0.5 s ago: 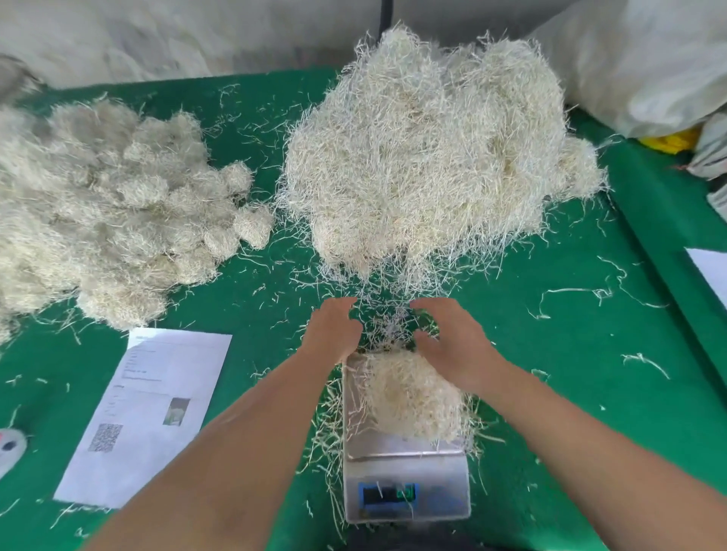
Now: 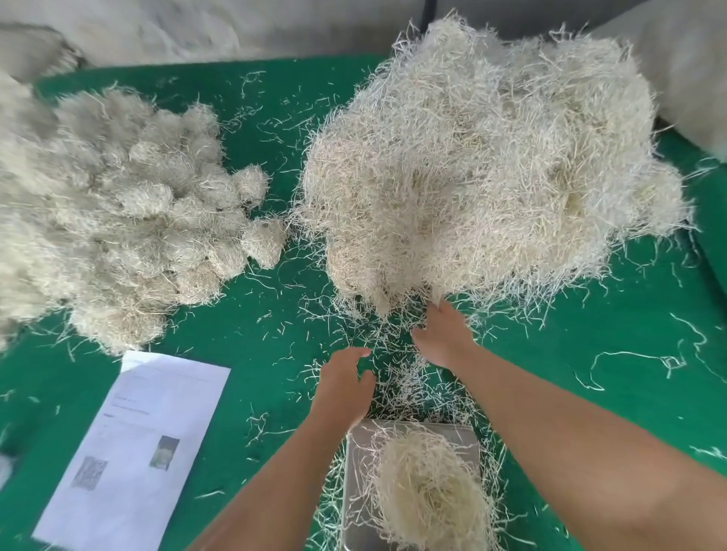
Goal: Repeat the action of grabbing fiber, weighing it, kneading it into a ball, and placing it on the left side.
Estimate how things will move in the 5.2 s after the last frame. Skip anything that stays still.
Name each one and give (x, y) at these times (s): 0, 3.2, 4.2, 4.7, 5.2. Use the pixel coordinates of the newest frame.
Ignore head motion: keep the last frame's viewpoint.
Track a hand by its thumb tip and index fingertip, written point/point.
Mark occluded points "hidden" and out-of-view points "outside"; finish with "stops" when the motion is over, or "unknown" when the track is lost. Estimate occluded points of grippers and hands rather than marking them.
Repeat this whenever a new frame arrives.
small tuft of pale fiber: hidden (402, 318) (399, 309) (472, 394) (418, 469)
left hand: (368, 369)/(367, 347) (372, 341)/(387, 310) (326, 341)/(332, 302) (371, 368)/(321, 307) (401, 451)/(379, 417)
right hand: (415, 332)/(429, 304) (410, 281)/(428, 274) (444, 361)/(451, 334) (476, 389)/(477, 378) (468, 458)/(473, 472)

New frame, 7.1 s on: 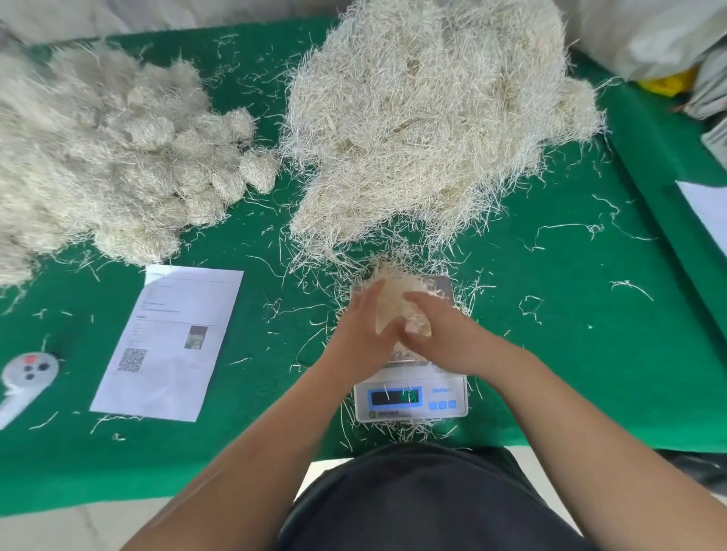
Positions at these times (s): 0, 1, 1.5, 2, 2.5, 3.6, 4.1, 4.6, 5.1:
bunch of pale straw fiber: (400, 304) (403, 317) (403, 317) (403, 317) (403, 317) (403, 317) (403, 317) (403, 317) (398, 278)
small tuft of pale fiber: hidden (332, 257) (335, 201) (349, 169) (407, 236) hidden hidden hidden hidden
left hand: (405, 317)/(384, 278) (324, 274)/(327, 263) (334, 217)/(332, 179) (344, 169)/(364, 141) (367, 256)/(374, 230) (404, 302)/(409, 256) (396, 305)/(407, 278) (384, 293)/(393, 266) (405, 252)/(404, 274)
right hand: (397, 336)/(404, 291) (351, 277)/(351, 271) (341, 217)/(368, 234) (357, 218)/(336, 174) (430, 217)/(422, 224) (419, 306)/(432, 252) (414, 309)/(432, 252) (428, 308)/(442, 256) (386, 296)/(383, 285)

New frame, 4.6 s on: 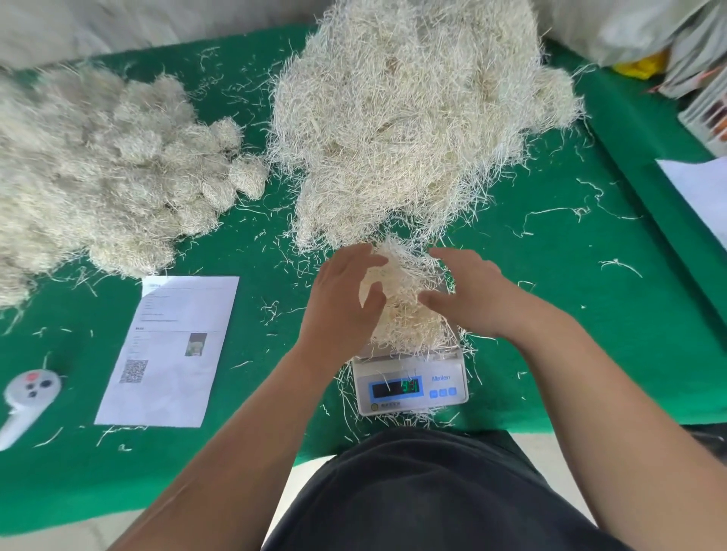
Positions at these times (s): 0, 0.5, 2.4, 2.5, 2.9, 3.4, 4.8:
bunch of pale straw fiber: (404, 304) (390, 270) outside outside outside hidden outside
left hand: (377, 284)/(383, 257) (394, 243)/(396, 265) unknown
right hand: (420, 295)/(431, 245) (379, 289)/(376, 277) outside outside unknown

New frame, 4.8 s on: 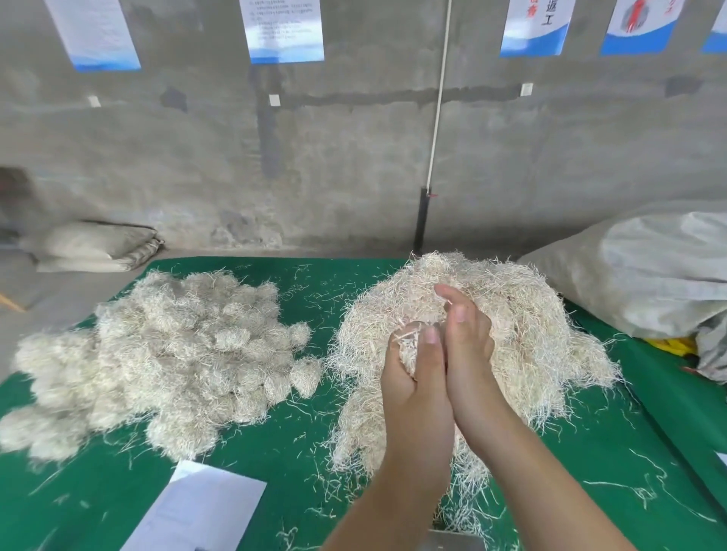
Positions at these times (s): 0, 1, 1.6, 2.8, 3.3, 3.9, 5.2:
bunch of pale straw fiber: hidden hidden hidden (418, 436) (424, 426) (396, 423) (431, 406)
left hand: (444, 326)/(443, 316) (363, 440)/(356, 404) (395, 476)/(379, 439) (408, 415)/(378, 407) (386, 425)/(373, 426) (390, 388)/(405, 392) (365, 416)/(356, 407)
right hand: (454, 308)/(428, 285) (441, 463)/(449, 438) (472, 487)/(463, 471) (446, 454)/(444, 393) (468, 418)/(452, 406) (417, 461)/(413, 425) (490, 388)/(497, 398)

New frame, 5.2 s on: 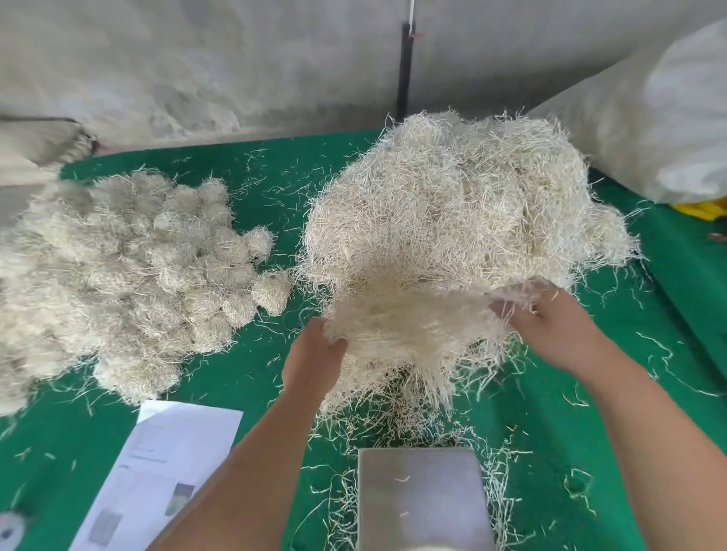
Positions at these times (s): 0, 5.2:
bunch of pale straw fiber: (418, 324) (332, 422)
left hand: (339, 339)/(329, 328) (314, 428)/(321, 413)
right hand: (494, 302)/(501, 310) (491, 401)/(510, 345)

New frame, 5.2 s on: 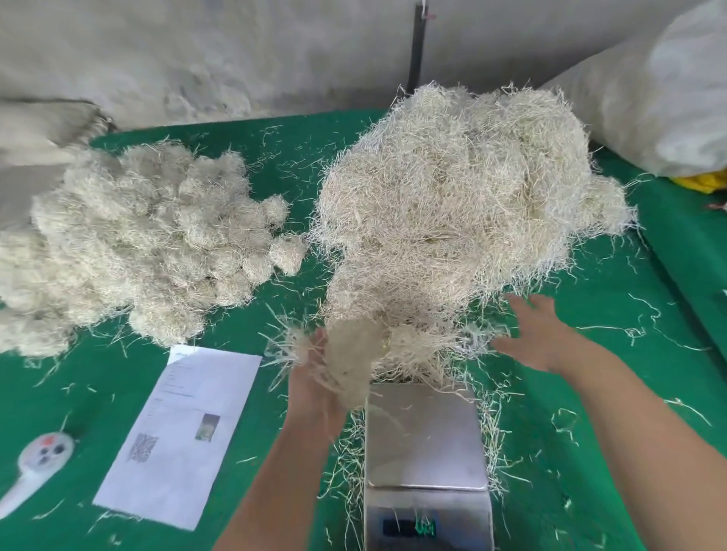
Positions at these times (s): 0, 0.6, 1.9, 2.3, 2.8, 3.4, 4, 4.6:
bunch of pale straw fiber: (343, 358) (411, 394) (423, 452) (423, 452) (421, 412) (425, 332) (424, 316) (423, 326)
left hand: (328, 357)/(334, 349) (392, 393)/(383, 393) (401, 469)/(405, 423) (395, 462)/(393, 419) (373, 375)/(377, 352) (386, 304)/(384, 304) (339, 287)/(343, 320) (300, 301)/(300, 294)
right hand: (486, 337)/(506, 292) (450, 401)/(453, 413) (438, 468)/(448, 415) (447, 454)/(462, 401) (435, 328)/(434, 313) (448, 236)/(446, 237) (491, 210)/(498, 203) (485, 258)/(492, 269)

